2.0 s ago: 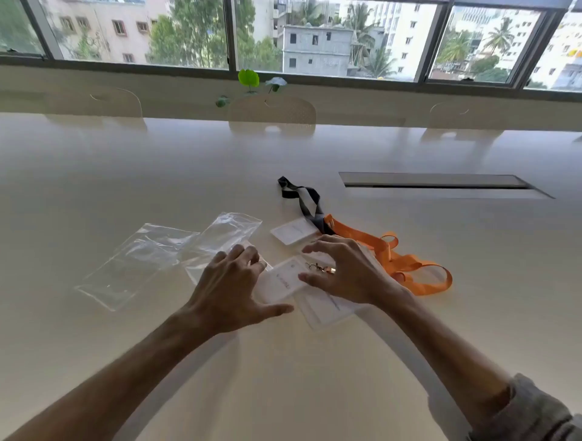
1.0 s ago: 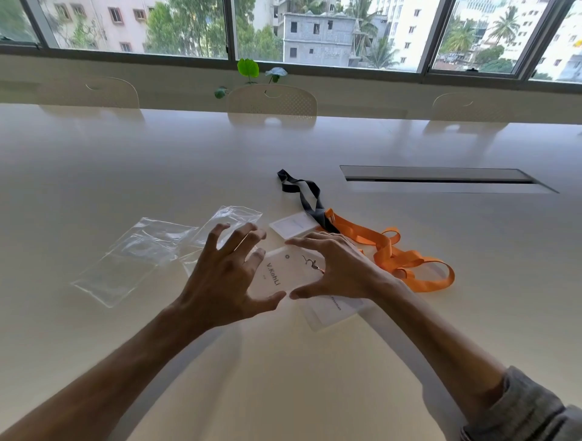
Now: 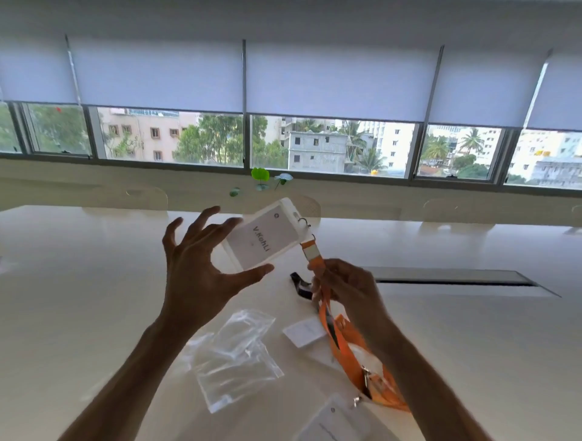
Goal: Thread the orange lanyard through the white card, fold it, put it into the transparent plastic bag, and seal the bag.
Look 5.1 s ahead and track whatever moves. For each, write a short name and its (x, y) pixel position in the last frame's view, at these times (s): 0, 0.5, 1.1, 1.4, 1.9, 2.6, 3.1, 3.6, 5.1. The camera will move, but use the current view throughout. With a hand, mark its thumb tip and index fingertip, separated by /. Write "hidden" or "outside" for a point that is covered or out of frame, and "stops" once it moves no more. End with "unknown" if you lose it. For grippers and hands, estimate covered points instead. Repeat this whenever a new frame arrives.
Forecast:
white card in holder (V. Kohli): (263, 236) (283, 253) (323, 276) (307, 254) (290, 242) (289, 270) (313, 269) (293, 301) (283, 418)
orange lanyard: (335, 327) (316, 329) (328, 251) (314, 261) (295, 260) (304, 262) (317, 270) (301, 306) (287, 401)
left hand: (271, 266)/(239, 224) (279, 281)/(266, 239) (320, 303)/(312, 239) (305, 286)/(290, 222) (289, 272)/(269, 216) (281, 302)/(281, 254) (307, 299)/(296, 239) (298, 332)/(276, 285) (271, 400)/(283, 388)
right hand: (318, 271)/(308, 272) (278, 276)/(278, 289) (310, 215)/(326, 226) (301, 258)/(302, 266) (286, 290)/(274, 285) (334, 221)/(319, 226) (328, 244)/(313, 250) (310, 346)/(307, 345) (285, 374)/(282, 372)

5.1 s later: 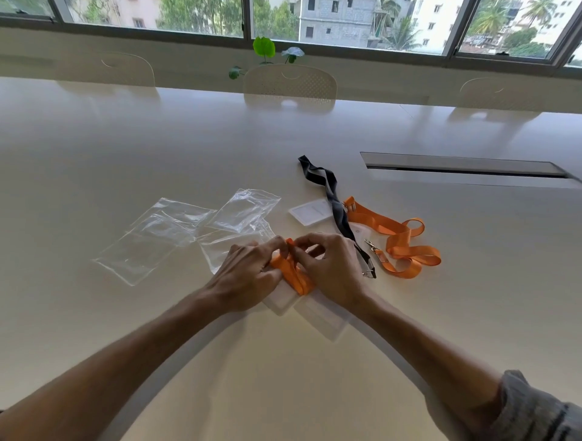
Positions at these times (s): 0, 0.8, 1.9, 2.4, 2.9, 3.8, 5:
white card in holder (V. Kohli): (287, 284) (291, 284) (295, 268) (295, 270) (291, 271) (295, 281) (295, 281)
orange lanyard: (292, 271) (301, 275) (295, 268) (295, 270) (289, 270) (302, 280) (302, 280)
transparent plastic bag: (232, 246) (232, 246) (232, 246) (232, 246) (232, 246) (238, 247) (252, 249)
left hand: (276, 269)/(287, 259) (276, 256)/(300, 255) (296, 270)/(299, 243) (288, 266)/(300, 244) (280, 255)/(278, 238) (258, 258)/(233, 216) (285, 274)/(271, 214)
right hand: (290, 248)/(287, 245) (298, 258)/(298, 241) (290, 252)/(300, 248) (290, 250)/(297, 251) (288, 296)/(284, 237) (269, 231)/(277, 235) (252, 250)/(247, 245)

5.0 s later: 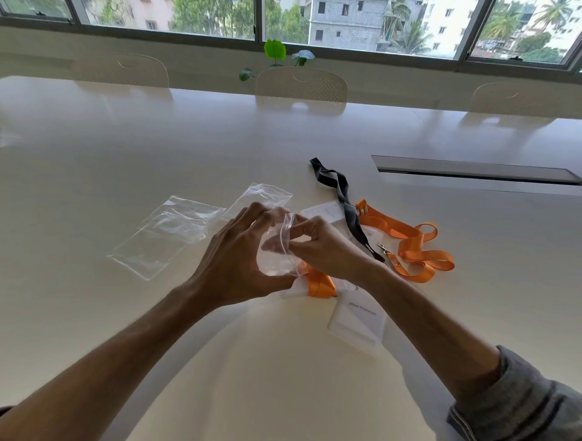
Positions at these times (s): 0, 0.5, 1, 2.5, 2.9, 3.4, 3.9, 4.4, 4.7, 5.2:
white card in holder (V. Kohli): (311, 284) (311, 284) (331, 252) (296, 257) (290, 252) (286, 259) (272, 255) (259, 262) (269, 268) (276, 278)
orange lanyard: (319, 284) (319, 284) (326, 251) (289, 263) (287, 254) (281, 267) (267, 263) (265, 277) (270, 269) (275, 277)
transparent plastic bag: (276, 247) (266, 243) (264, 249) (279, 258) (271, 255) (285, 256) (276, 250) (261, 260) (269, 268) (276, 275)
left hand: (300, 275)/(287, 215) (286, 267)/(272, 209) (279, 273)/(268, 219) (309, 293)/(293, 230) (292, 293)/(281, 221) (309, 283)/(289, 227) (308, 273)/(287, 219) (295, 261)/(280, 212) (273, 227)/(270, 230) (269, 238)/(269, 237)
right hand: (268, 249)/(262, 245) (299, 235)/(291, 221) (327, 273)/(321, 226) (289, 256)/(294, 222) (289, 254)/(298, 219) (285, 251)/(292, 224) (287, 259)/(285, 263) (291, 248)/(287, 250) (301, 238)/(295, 232) (304, 237)/(297, 235)

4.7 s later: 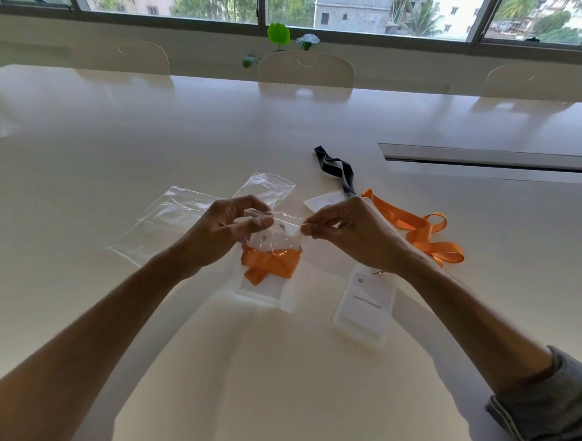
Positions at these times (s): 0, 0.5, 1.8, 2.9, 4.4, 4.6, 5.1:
white card in holder (V. Kohli): (270, 261) (277, 271) (284, 262) (284, 263) (285, 259) stops
orange lanyard: (270, 262) (276, 271) (283, 263) (283, 263) (284, 260) (285, 259) (281, 256)
transparent plastic bag: (268, 261) (276, 269) (281, 261) (282, 262) (283, 258) stops
left hand: (274, 218)/(272, 221) (270, 229)/(270, 228) (275, 217)/(281, 215) (268, 220)/(270, 212) (256, 217)/(259, 216) stops
right hand: (303, 229)/(297, 223) (307, 228)/(299, 226) (306, 218)/(304, 221) (304, 219)/(305, 221) (307, 216)/(305, 216) stops

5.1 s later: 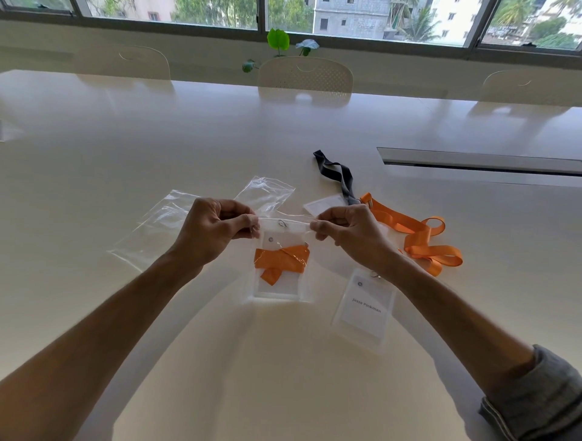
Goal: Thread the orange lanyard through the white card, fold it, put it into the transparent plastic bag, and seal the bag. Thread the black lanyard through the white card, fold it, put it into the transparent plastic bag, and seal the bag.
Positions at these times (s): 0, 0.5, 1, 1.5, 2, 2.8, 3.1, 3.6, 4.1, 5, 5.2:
white card in holder (V. Kohli): (282, 260) (286, 260) (283, 263) (284, 265) (289, 260) (276, 266) (247, 246) (114, 214) (132, 216) (137, 217) (137, 217)
orange lanyard: (281, 260) (285, 260) (282, 263) (283, 265) (288, 260) (275, 260) (247, 239) (114, 207) (134, 212) (138, 215) (138, 215)
transparent plastic bag: (281, 259) (285, 259) (283, 261) (283, 264) (287, 259) (275, 266) (246, 247) (114, 213) (134, 214) stops
transparent plastic bag: (159, 228) (159, 228) (159, 228) (159, 228) (159, 228) (159, 228) (159, 228) (159, 228) (193, 231) (231, 233) (237, 236)
left hand: (254, 219)/(257, 218) (252, 220)/(254, 221) (251, 222)/(255, 225) (255, 223)/(259, 226) (256, 224)/(259, 222) (279, 302)/(282, 234) (246, 285)/(249, 225) (110, 239)/(117, 194) (118, 245)/(137, 201) (251, 261)/(235, 221) (250, 261)/(231, 214)
right hand: (309, 220)/(308, 222) (310, 218)/(310, 220) (311, 220)/(310, 224) (309, 222)/(308, 225) (310, 219)/(309, 222) (275, 303)/(271, 238) (245, 285)/(244, 225) (98, 240)/(121, 188) (154, 253)/(180, 212) (251, 223)/(269, 235) (253, 230)/(271, 242)

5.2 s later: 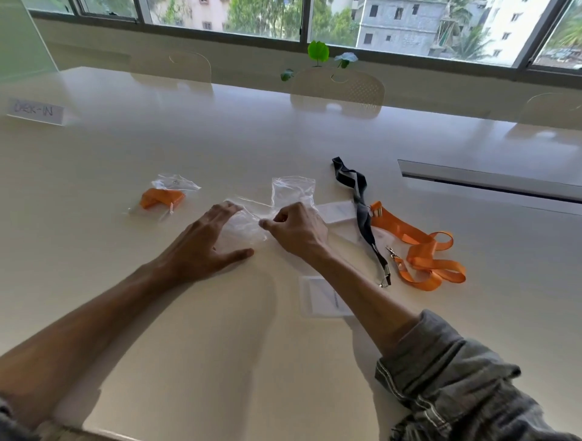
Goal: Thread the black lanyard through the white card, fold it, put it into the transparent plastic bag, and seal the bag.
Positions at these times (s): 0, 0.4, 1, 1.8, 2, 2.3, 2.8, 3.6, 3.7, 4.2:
white name card in holder: (327, 296) (327, 296) (326, 294) (325, 160) (323, 124) (318, 47) (319, 120) (361, 74) (350, 68) (312, 57)
black lanyard: (362, 213) (362, 213) (362, 213) (361, 193) (356, 177) (354, 178) (344, 166) (360, 147) (341, 142) (324, 134)
transparent plastic bag: (244, 225) (238, 223) (232, 236) stops
left hand: (252, 250)/(242, 206) (255, 249)/(238, 193) (270, 283)/(269, 226) (317, 190)/(306, 130) (320, 154)/(298, 89) (320, 89)/(288, 30) (314, 149)/(322, 92) (346, 121)/(335, 39) (341, 116)/(326, 35) (311, 94)/(285, 35)
right hand: (261, 223)/(276, 237) (252, 221)/(263, 227) (324, 316)/(320, 270) (345, 191)/(341, 122) (351, 153)/(359, 101) (356, 110)/(349, 117) (326, 82)/(325, 80) (358, 126)/(352, 117) (341, 117)/(330, 93) (319, 121)/(305, 134)

